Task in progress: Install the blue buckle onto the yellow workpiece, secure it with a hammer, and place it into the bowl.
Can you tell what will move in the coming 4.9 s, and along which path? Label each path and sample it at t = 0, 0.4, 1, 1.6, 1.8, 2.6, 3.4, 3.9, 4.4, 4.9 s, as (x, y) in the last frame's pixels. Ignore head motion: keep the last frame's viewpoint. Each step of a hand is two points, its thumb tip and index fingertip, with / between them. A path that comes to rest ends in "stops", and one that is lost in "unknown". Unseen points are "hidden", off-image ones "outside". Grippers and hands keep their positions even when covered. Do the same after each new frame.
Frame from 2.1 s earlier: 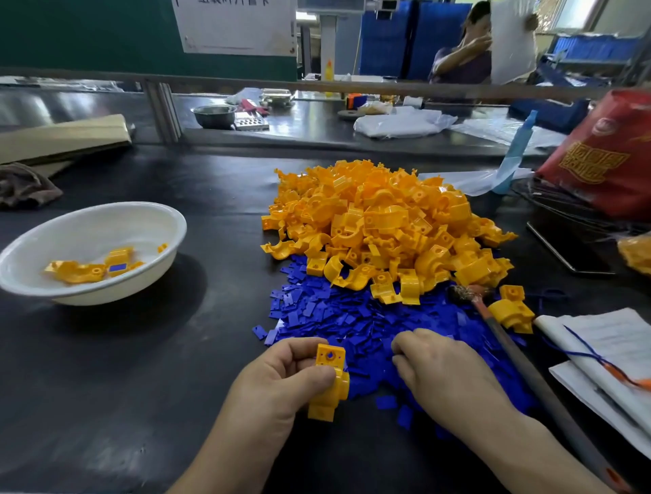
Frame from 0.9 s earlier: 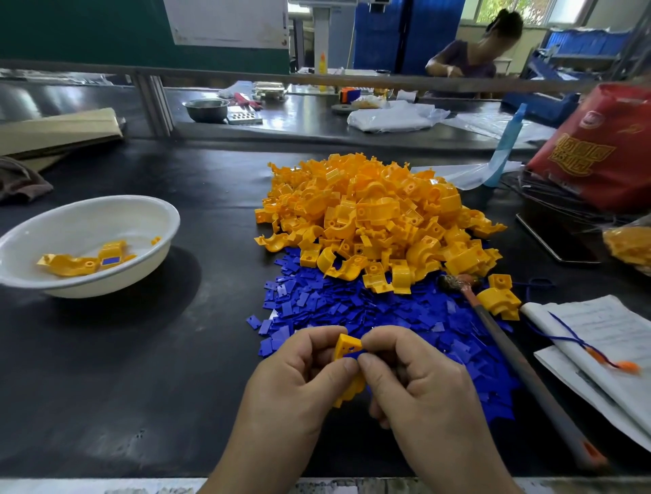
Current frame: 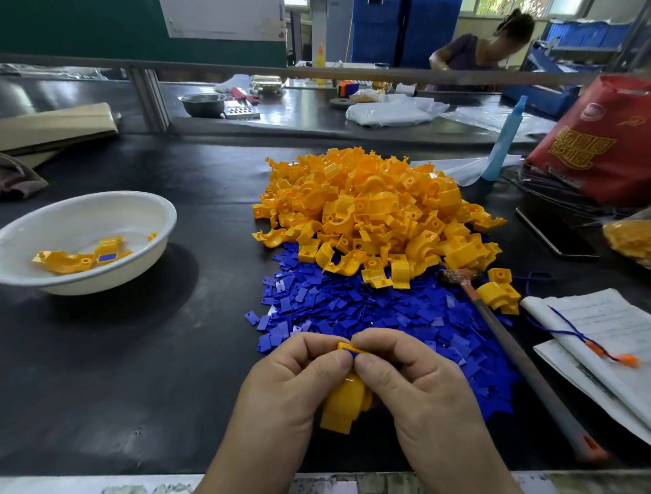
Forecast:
hammer with grey and orange handle: (513, 351) (513, 351) (513, 351) (513, 351) (505, 343) (335, 359) (279, 367) (405, 346) (472, 335) (485, 357)
yellow plastic clamp workpiece: (347, 391) (346, 397) (343, 404) (219, 354) (213, 352) (233, 345) (234, 346) (232, 345) (88, 212) (87, 249)
small blue buckle: (351, 354) (349, 358) (349, 366) (231, 335) (224, 341) (251, 337) (250, 336) (248, 334) hidden hidden
yellow plastic clamp workpiece: (498, 290) (498, 290) (498, 290) (498, 290) (498, 290) (498, 290) (498, 290) (498, 290) (498, 290) (484, 287)
left hand: (348, 363)/(354, 349) (349, 369)/(355, 355) (345, 374)/(353, 365) (223, 325)/(229, 318) (219, 326)/(227, 327) (248, 351)/(238, 323) (248, 352)/(233, 325) (247, 351)/(233, 323) (73, 195)/(119, 207) (199, 275)/(209, 270)
right hand: (356, 366)/(346, 338) (356, 366)/(343, 347) (351, 377)/(341, 359) (462, 370)/(472, 334) (507, 412)/(514, 362) (352, 377)/(346, 334) (306, 382)/(294, 324) unknown

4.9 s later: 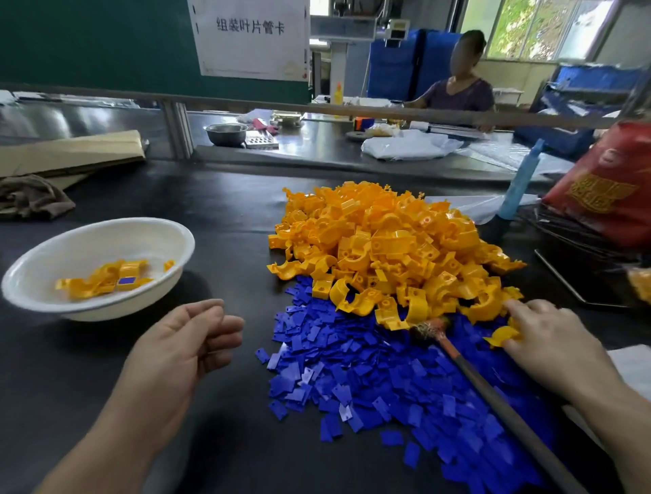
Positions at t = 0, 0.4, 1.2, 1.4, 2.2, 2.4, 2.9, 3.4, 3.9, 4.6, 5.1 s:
hammer with grey and orange handle: (500, 409) (500, 409) (500, 409) (500, 409) (500, 409) (500, 409) (500, 409) (500, 409) (500, 409) (510, 406) (436, 387)
yellow plastic clamp workpiece: (505, 334) (497, 332) (326, 403) (322, 407) (338, 402) (347, 399) (364, 424) (365, 443) (359, 450) (212, 375) (224, 382)
small blue buckle: hidden hidden hidden hidden hidden (384, 381) (368, 395) (366, 400) (363, 407) (225, 358) (246, 370)
left hand: (214, 310)/(224, 305) (249, 345)/(259, 336) (322, 393)/(321, 365) (323, 410)/(323, 368) (330, 400)/(333, 372) (348, 395)/(338, 361) (368, 406)/(363, 375) (361, 413)/(370, 385) (365, 404)/(366, 395) (237, 377)/(210, 344) (242, 388)/(225, 351)
right hand: (501, 331)/(500, 297) (499, 310)/(496, 301) (396, 423)/(394, 381) (385, 407)/(393, 349) (397, 365)/(392, 351) (388, 381)/(381, 379) (371, 401)/(366, 380) (369, 406)/(365, 388) (373, 424)/(357, 395) (520, 445)/(508, 402) (431, 421)/(415, 370)

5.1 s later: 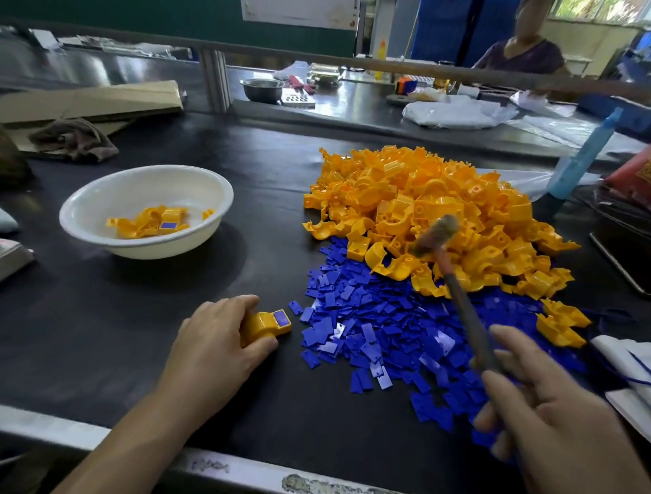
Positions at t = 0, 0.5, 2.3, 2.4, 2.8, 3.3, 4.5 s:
hammer with grey and orange handle: (484, 351) (347, 380) hidden (553, 369) (562, 384) stops
yellow plastic clamp workpiece: (262, 326) (265, 325) (220, 224) (183, 184) (196, 207) stops
yellow plastic clamp workpiece: (566, 314) (566, 314) (566, 314) (566, 314) (564, 313) (542, 298) (348, 380)
left hand: (277, 335)/(262, 299) (279, 333)/(265, 309) (212, 206)/(228, 218) (168, 167)/(198, 180) (245, 238)/(258, 242) (310, 307)/(327, 303) (354, 381)/(354, 353)
right hand: (470, 385)/(463, 332) (355, 388)/(353, 332) unknown

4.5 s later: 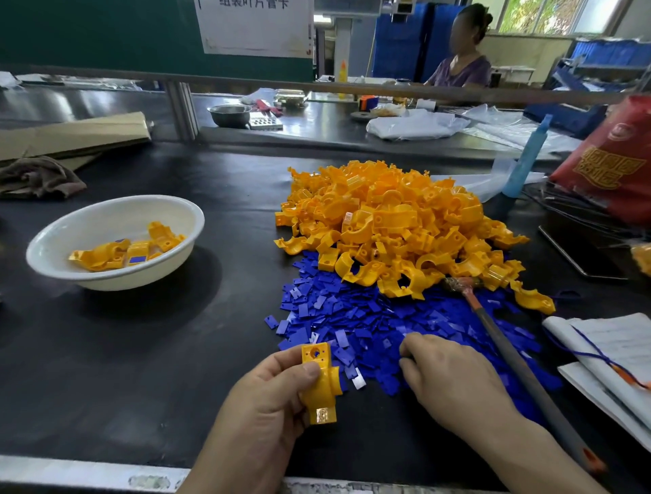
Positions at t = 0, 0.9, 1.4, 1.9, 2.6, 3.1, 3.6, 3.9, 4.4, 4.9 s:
hammer with grey and orange handle: (519, 367) (519, 367) (519, 367) (519, 367) (519, 367) (519, 367) (519, 367) (519, 363) (380, 374) (322, 368)
yellow plastic clamp workpiece: (320, 383) (348, 371) (357, 367) (372, 366) (374, 386) (377, 403) (260, 358) (236, 346) (239, 350) (227, 346)
small blue buckle: hidden hidden (376, 353) (374, 340) (371, 359) (366, 363) (268, 337) (246, 336) (256, 341) (256, 341)
left hand: (324, 383)/(326, 358) (349, 367)/(345, 343) (361, 360)/(350, 336) (372, 369)/(363, 332) (375, 374)/(371, 344) (375, 380)/(371, 359) (261, 329)/(270, 321) (257, 338)/(243, 319) (256, 357)/(243, 330) (256, 352)/(243, 328)
right hand: (396, 349)/(401, 354) (370, 337)/(367, 321) (380, 335)/(376, 325) (388, 345)/(376, 332) (384, 367)/(366, 341) (372, 364)/(365, 354) (491, 378)/(503, 338) (519, 389)/(513, 350) (388, 393)/(383, 362) (338, 394)/(337, 347)

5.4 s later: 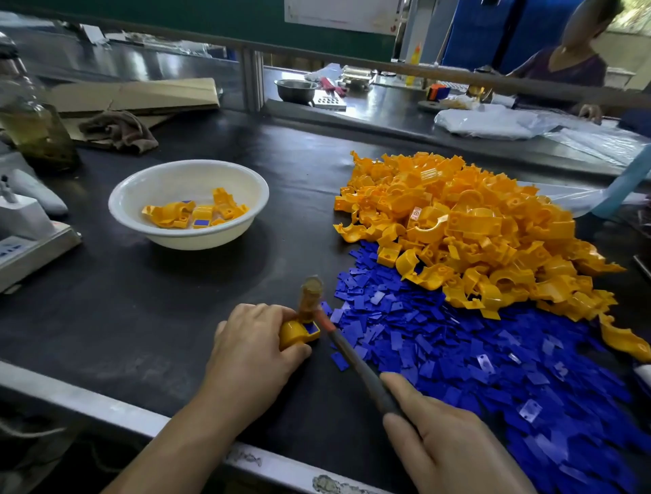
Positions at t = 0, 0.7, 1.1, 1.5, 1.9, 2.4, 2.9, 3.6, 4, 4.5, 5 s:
hammer with grey and orange handle: (376, 389) (520, 380) (534, 389) stops
yellow plastic clamp workpiece: (297, 333) (277, 270) (184, 210) stops
small blue buckle: (310, 327) (253, 274) (219, 242) (184, 210) stops
yellow plastic clamp workpiece: (626, 340) (626, 340) (616, 326) (606, 312) (576, 311) (420, 381) (376, 384) (394, 403) (421, 411) (433, 433) (437, 442)
left hand: (312, 336)/(300, 308) (283, 255)/(285, 266) (231, 167)/(255, 191) (318, 303)/(325, 300) (334, 319)/(343, 312) (386, 365)/(398, 356) (375, 387)/(361, 342) (403, 409)/(385, 355) (416, 392)/(421, 374) (427, 399)/(422, 375) (435, 414)/(424, 383)
right hand: (386, 395)/(384, 332) (538, 459)/(529, 392) (560, 344)/(578, 309) (590, 328)/(588, 309) (585, 299)/(578, 281) (426, 415)/(424, 386) (444, 365)/(445, 357) (450, 367)/(441, 372) (433, 396)/(436, 406) (439, 395)/(429, 372) (435, 407)/(433, 382)

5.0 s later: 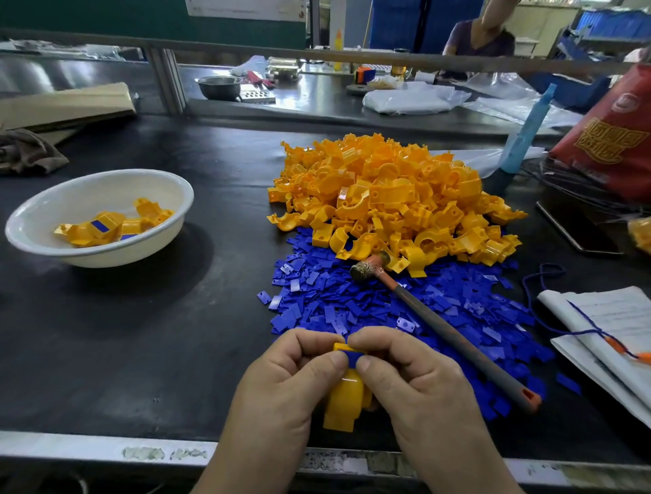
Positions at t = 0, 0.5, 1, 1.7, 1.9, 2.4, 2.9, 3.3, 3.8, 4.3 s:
hammer with grey and orange handle: (445, 330) (445, 330) (441, 330) (323, 347) (316, 350) (310, 327) (371, 330) (425, 327) (434, 336) (434, 336)
yellow plastic clamp workpiece: (346, 389) (331, 386) (227, 324) (233, 321) (231, 321) (232, 321) (232, 321) (119, 182) (67, 223) (67, 223)
small blue buckle: (352, 359) (343, 356) (294, 333) (249, 311) (245, 310) (248, 312) (247, 311) hidden hidden hidden
left hand: (349, 367)/(346, 343) (347, 359)/(333, 340) (240, 309)/(232, 299) (247, 325)/(229, 306) (246, 325)/(228, 305) (246, 324)/(227, 302) (246, 326)/(228, 306) (102, 173)/(149, 183) (259, 302)/(271, 300) (281, 328)/(282, 317)
right hand: (355, 361)/(345, 339) (343, 364)/(333, 334) (432, 348)/(432, 313) (338, 358)/(324, 315) (326, 350)/(313, 310) (317, 355)/(293, 318) (367, 381)/(347, 330) (441, 391)/(430, 339) (402, 255)/(418, 227) (410, 249)/(417, 218)

